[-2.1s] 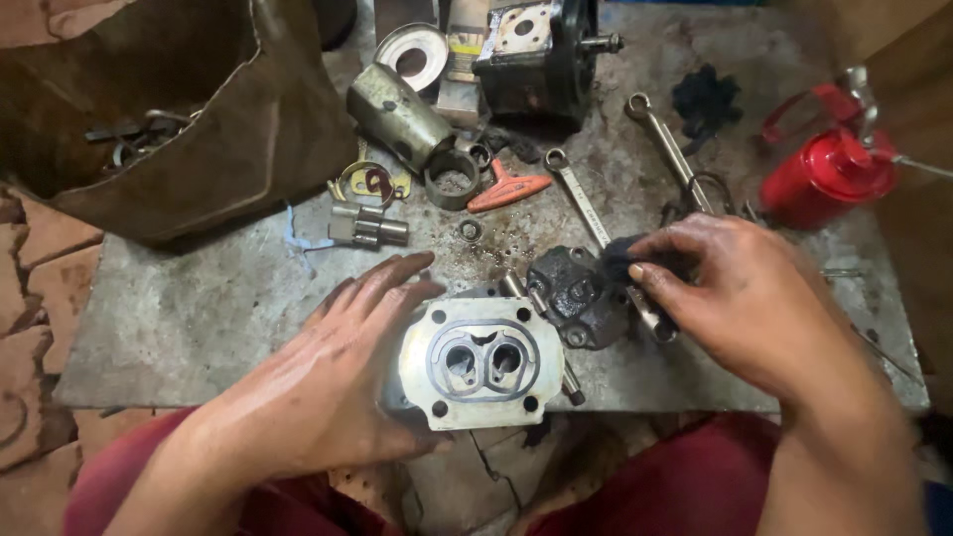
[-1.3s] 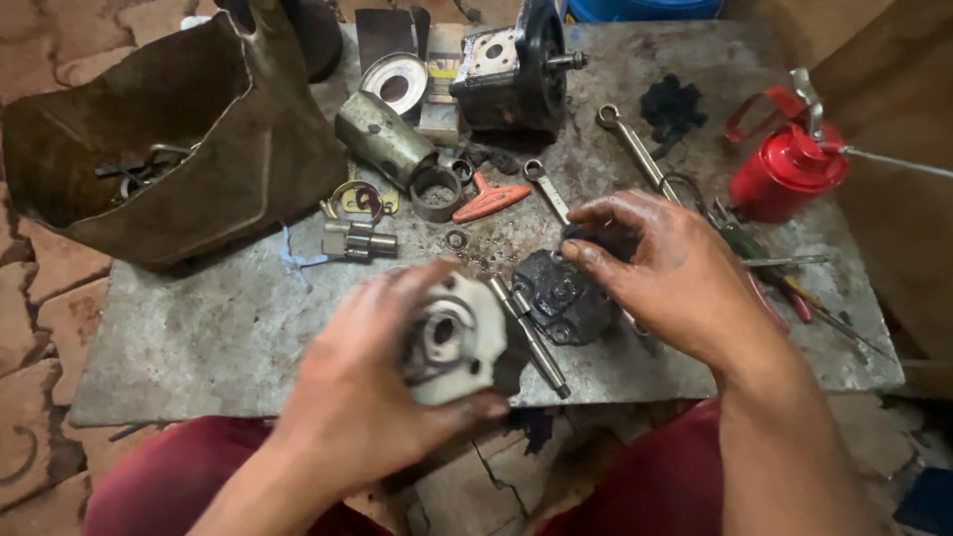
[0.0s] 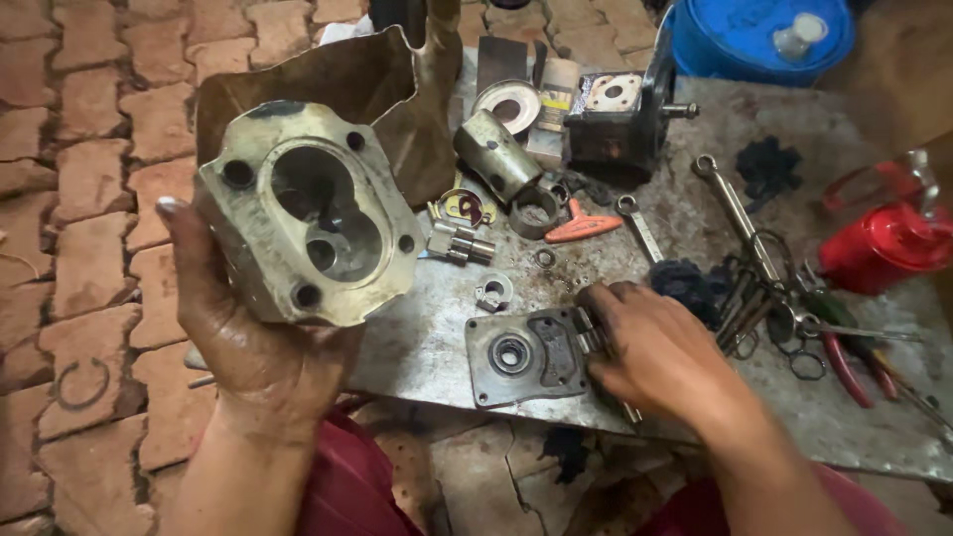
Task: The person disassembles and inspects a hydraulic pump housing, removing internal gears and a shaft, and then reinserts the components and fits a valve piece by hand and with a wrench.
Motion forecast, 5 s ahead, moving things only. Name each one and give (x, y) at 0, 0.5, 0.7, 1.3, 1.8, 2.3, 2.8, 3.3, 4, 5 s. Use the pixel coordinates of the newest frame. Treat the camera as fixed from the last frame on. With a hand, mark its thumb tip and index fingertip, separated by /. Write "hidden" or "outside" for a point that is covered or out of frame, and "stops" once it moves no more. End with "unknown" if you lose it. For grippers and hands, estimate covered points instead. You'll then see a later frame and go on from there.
silver pump housing: (305, 216) (310, 214) (327, 212) (391, 247) (518, 326) (525, 330) (508, 301) (412, 241) (340, 222) (343, 248)
long gear shaft: (594, 342) (604, 290) (563, 304) (662, 282) (671, 300) (662, 315) (806, 273) (738, 285) (629, 405) (580, 412)
left hand: (154, 203)/(256, 146) (152, 200)/(261, 154) (179, 191)/(292, 153) (263, 200)/(365, 170) (448, 257)/(522, 257) (448, 259)/(521, 271) (418, 236)/(510, 232) (294, 203)/(359, 157) (212, 201)/(296, 159) (225, 213)/(298, 175)
right hand: (593, 362)/(592, 279) (592, 319)/(606, 246) (537, 336)/(557, 265) (623, 308)/(734, 265) (595, 336)/(722, 289) (596, 342)/(721, 316) (691, 308)/(805, 273) (759, 248)/(746, 210) (558, 421)/(548, 353) (571, 455)/(552, 402)

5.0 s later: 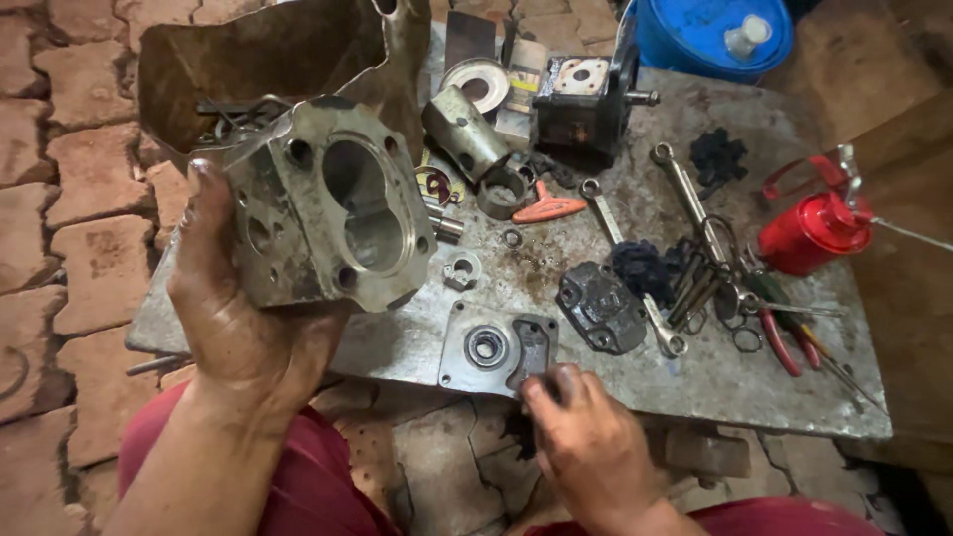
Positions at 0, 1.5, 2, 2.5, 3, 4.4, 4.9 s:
silver pump housing: (328, 208) (373, 217) (451, 267) (484, 270) (503, 271) (526, 316) (510, 287)
long gear shaft: (554, 387) (579, 309) (572, 331) (592, 328) (615, 319) (595, 387) (608, 377)
left hand: (199, 161)/(280, 127) (256, 166)/(335, 147) (348, 189)/(446, 190) (381, 198)/(483, 193) (434, 200)/(503, 198) (520, 231)/(533, 243) (457, 218)/(499, 213)
right hand: (543, 430)/(526, 379) (540, 322)/(544, 279) (531, 345)/(527, 276) (552, 333)/(532, 276) (565, 332)/(582, 258) (523, 381)/(580, 313) (536, 377)/(603, 307)

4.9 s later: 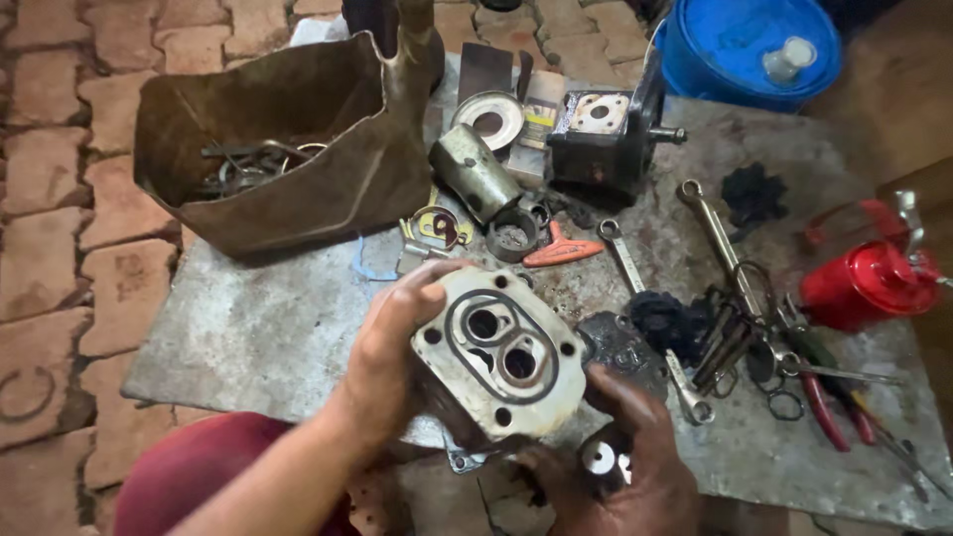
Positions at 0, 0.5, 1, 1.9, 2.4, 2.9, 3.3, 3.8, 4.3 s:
silver pump housing: (491, 357) (519, 344) (491, 373) (492, 404) (498, 390) (481, 392) (482, 393) (480, 396) (481, 388)
long gear shaft: (602, 460) (619, 358) hidden hidden (568, 409) hidden hidden hidden hidden
square metal cover plate: (462, 453) (462, 453) hidden hidden hidden (411, 426) (407, 432) (408, 434) (419, 418)
left hand: (426, 291)/(480, 275) (477, 400)/(457, 288) (508, 463)/(428, 347) (478, 499)/(405, 334) (492, 471)/(409, 321) (440, 450)/(417, 326) (434, 449)/(428, 322) (427, 433)/(431, 322) (428, 438)/(424, 321)
right hand: (521, 455)/(598, 377) (586, 364)/(587, 282) (561, 340)/(548, 298) (520, 332)/(509, 323) (506, 473)/(556, 328) (503, 465)/(496, 341) (483, 469)/(492, 333) (497, 459)/(481, 340) (481, 443)/(494, 327)

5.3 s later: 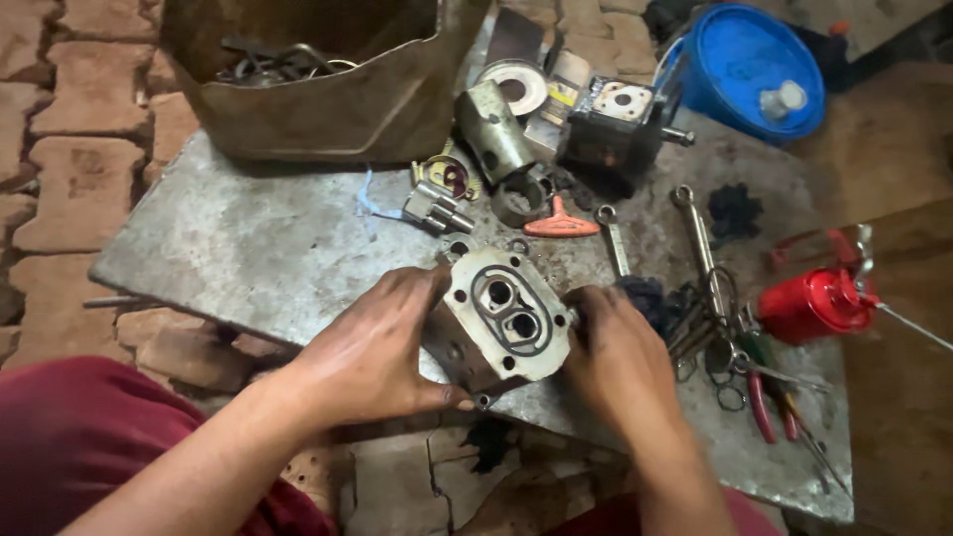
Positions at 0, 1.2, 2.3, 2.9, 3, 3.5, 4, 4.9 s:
silver pump housing: (499, 320) (489, 320) (461, 397) (526, 384) (543, 373) (628, 322) (582, 307) (572, 313)
long gear shaft: (573, 320) hidden (545, 334) stops
square metal cover plate: (479, 396) (438, 337) (401, 378) (464, 403) (477, 387) (558, 306) (519, 271) (501, 307)
left hand: (456, 403)/(442, 263) (453, 391)/(423, 272) (358, 384)/(431, 364) (432, 364)/(470, 380) (457, 362)/(478, 376) (593, 266)/(561, 182) (536, 248)/(519, 186) (510, 250)/(508, 208)
right hand: (566, 330)/(580, 286) (456, 357)/(515, 254) (435, 459)/(484, 323) (544, 415)/(570, 323) (559, 407)/(590, 309) (645, 365)/(634, 275) (579, 347)/(612, 297) (605, 331)/(601, 257)

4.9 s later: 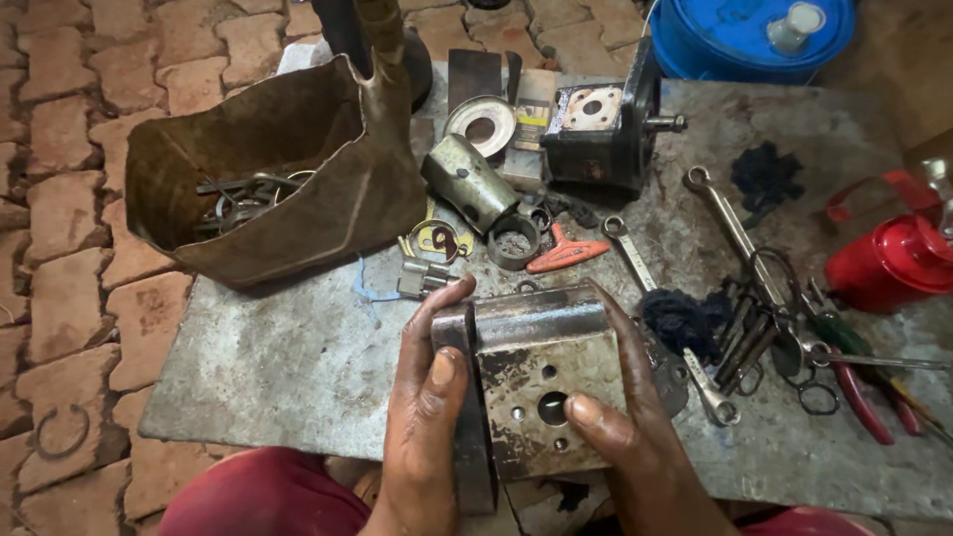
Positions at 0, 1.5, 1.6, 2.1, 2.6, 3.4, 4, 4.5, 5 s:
silver pump housing: (548, 387) (568, 380) (623, 360) (592, 359) (610, 338) (535, 388) (356, 412) (329, 394) (221, 376)
long gear shaft: (525, 416) (525, 416) (525, 416) hidden hidden hidden (582, 403) (571, 379) (574, 382)
square metal cover plate: (465, 405) (464, 403) (452, 392) (453, 413) (415, 441) (228, 535) stops
left hand: (444, 357)/(456, 286) (446, 324)/(450, 290) (397, 329)/(435, 286) (385, 362)/(415, 334) (351, 372)/(377, 366) (402, 361)/(474, 331) (243, 386)/(365, 328) (375, 430)/(313, 342) (211, 392)/(280, 326)
right hand: (586, 402)/(584, 296) (578, 400)/(597, 295) (634, 375)/(615, 312) (630, 359)/(583, 336) (708, 348)/(608, 286) (599, 356)/(509, 341) (579, 411)/(609, 351) (582, 415)/(573, 338) (585, 411)/(582, 330)

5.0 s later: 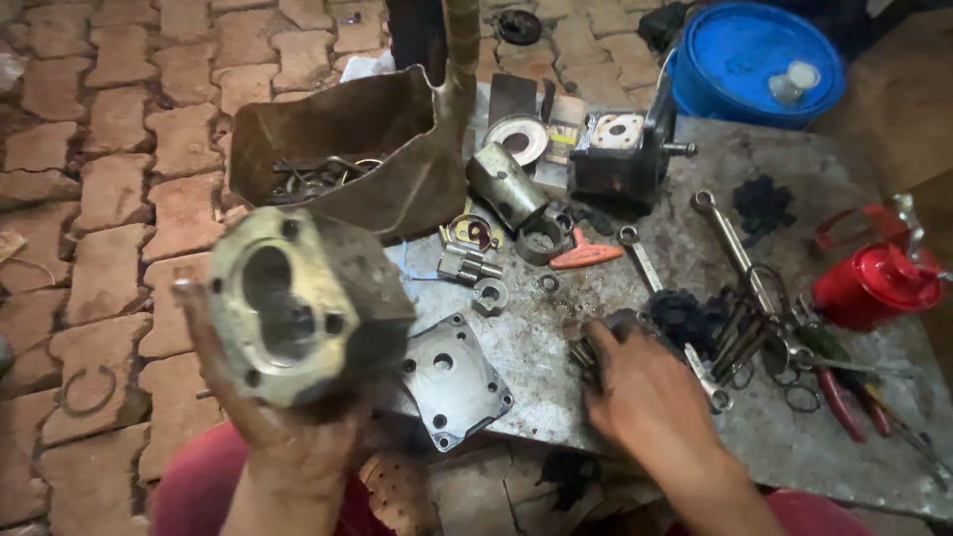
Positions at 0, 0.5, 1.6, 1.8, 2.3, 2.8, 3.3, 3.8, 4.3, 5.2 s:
silver pump housing: (305, 310) (351, 339) (512, 396) (508, 403) (498, 410) (414, 353) (266, 318) (319, 325) (342, 333) (359, 328)
long gear shaft: (587, 362) (575, 370) (540, 389) (515, 393) (483, 385) (395, 319) (223, 292) (266, 303) (301, 304) (319, 301)
short gear shaft: (468, 266) (468, 266) (468, 266) (468, 266) (468, 266) (468, 266) (468, 266) (468, 266) (461, 274) (514, 238)
left hand: (305, 316)/(349, 279) (228, 306)/(310, 272) (449, 339)/(473, 329) (446, 345)/(476, 332) (440, 351)/(469, 329) (314, 312)/(421, 284) (125, 309)/(223, 258) (192, 314)/(274, 273) (220, 311)/(297, 273) (253, 307)/(334, 270)
right hand: (594, 391)/(595, 319) (599, 409)/(577, 334) (527, 420)/(580, 361) (507, 421)/(544, 362) (499, 410)/(497, 368) (581, 350)/(600, 306) (496, 374)/(503, 333) (473, 323)/(487, 288) (465, 294)/(452, 243) (516, 250)/(490, 243)

